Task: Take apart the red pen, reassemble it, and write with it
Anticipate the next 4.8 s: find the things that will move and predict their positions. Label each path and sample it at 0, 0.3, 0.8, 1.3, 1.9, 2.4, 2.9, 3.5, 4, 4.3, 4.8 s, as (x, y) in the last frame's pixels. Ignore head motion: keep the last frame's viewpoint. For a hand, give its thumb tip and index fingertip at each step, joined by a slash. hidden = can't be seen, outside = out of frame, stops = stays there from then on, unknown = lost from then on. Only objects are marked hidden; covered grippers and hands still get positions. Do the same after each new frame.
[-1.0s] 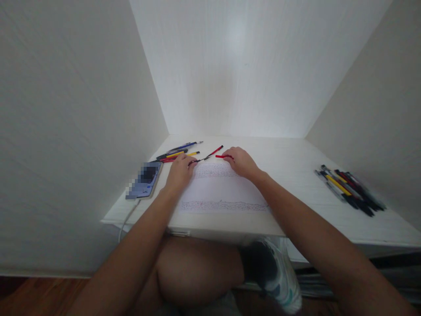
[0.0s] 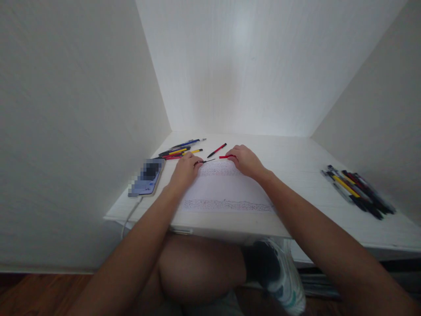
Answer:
red pen barrel: (227, 157) (222, 162) (219, 162) (216, 160) (214, 161) (214, 161) (213, 161) (214, 167) (217, 157) (212, 161) (215, 158)
black pen grip with refill: (201, 162) (204, 164) (206, 162) (204, 156) (202, 156) (203, 155) (204, 155) (204, 158) (205, 153) stops
left hand: (201, 163)/(204, 164) (207, 165)/(209, 165) (206, 160)/(203, 159) (199, 152)/(198, 152) (199, 153)/(199, 152) (198, 152)/(198, 152) (201, 154)/(201, 151) (202, 153)/(204, 152) (202, 148)/(199, 151) (204, 150)/(203, 151) (203, 145)/(202, 147)
right hand: (230, 155)/(227, 159) (227, 159)/(222, 162) (221, 161)/(217, 164) (218, 162)/(214, 162) (216, 163)/(217, 164) (217, 162)/(214, 166) (211, 161)/(215, 170) (212, 159)/(211, 172) (215, 159)/(216, 155) (212, 163)/(211, 173) (214, 161)/(215, 171)

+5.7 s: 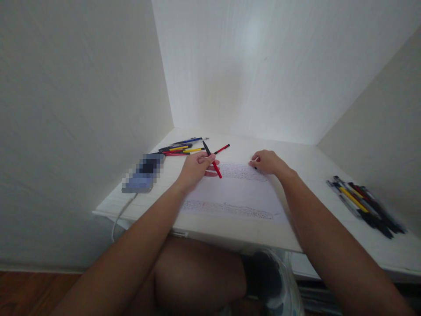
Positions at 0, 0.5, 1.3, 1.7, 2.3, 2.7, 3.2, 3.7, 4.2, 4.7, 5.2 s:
red pen barrel: (214, 165) (212, 158) (210, 153) (209, 153) (211, 156) (213, 156) (232, 172) (285, 156) (298, 173) (221, 168) (227, 172)
black pen grip with refill: (207, 149) (195, 151) (191, 150) (191, 148) (195, 150) (197, 150) hidden hidden hidden hidden hidden
black pen clicker cap: (255, 164) (231, 158) (222, 155) (221, 156) (222, 161) (225, 160) hidden hidden hidden hidden hidden
white sheet of paper with scribbles: (229, 190) (229, 190) (229, 190) (229, 190) (229, 190) (229, 190) (229, 190) (231, 186) (232, 187) (237, 188) (239, 188)
left hand: (216, 155)/(215, 159) (207, 150)/(206, 152) (205, 145)/(203, 148) (205, 145)/(202, 149) (209, 147)/(206, 151) (209, 148)/(208, 153) (223, 160)/(219, 173) (214, 193)/(212, 171) (198, 190)/(198, 165) (206, 200)/(210, 183) (207, 201)/(203, 180)
right hand: (252, 163)/(252, 163) (233, 155)/(231, 155) (223, 154)/(225, 155) (224, 155)/(225, 156) (223, 162)/(219, 156) (225, 159)/(220, 156) (226, 162)/(220, 158) (257, 159)/(258, 161) (270, 172)/(273, 175) (202, 174)/(205, 177) (207, 177)/(211, 180)

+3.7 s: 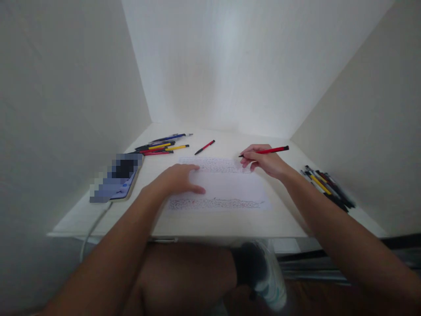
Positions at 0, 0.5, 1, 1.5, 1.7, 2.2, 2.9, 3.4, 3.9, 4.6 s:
red pen barrel: (268, 151) (279, 166) (209, 167) (214, 169) (214, 170) (213, 170) (213, 171) (214, 170) (214, 169) (228, 160)
left hand: (203, 192)/(198, 170) (185, 191)/(183, 163) (195, 201)/(197, 182) (195, 202)/(190, 180) (197, 202)/(187, 179) stops
right hand: (244, 155)/(244, 156) (255, 167)/(258, 169) (188, 174)/(192, 176) (194, 176)/(198, 180) (195, 176)/(198, 179) (194, 177)/(198, 180) (195, 177)/(198, 180) (195, 176)/(198, 180) (196, 176)/(199, 179) (207, 153)/(209, 157)

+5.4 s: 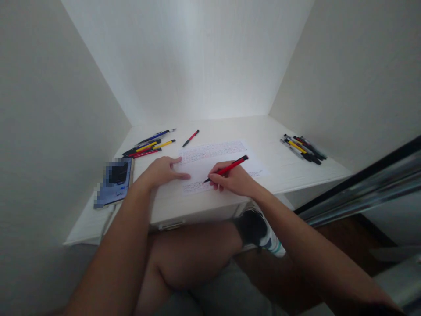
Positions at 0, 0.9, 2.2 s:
red pen barrel: (228, 168) (218, 169) (239, 160)
left hand: (191, 176)/(180, 159) (190, 177)/(179, 159) (114, 219)/(104, 206)
right hand: (211, 178)/(212, 181) (202, 174)/(203, 183) (239, 160)/(242, 159)

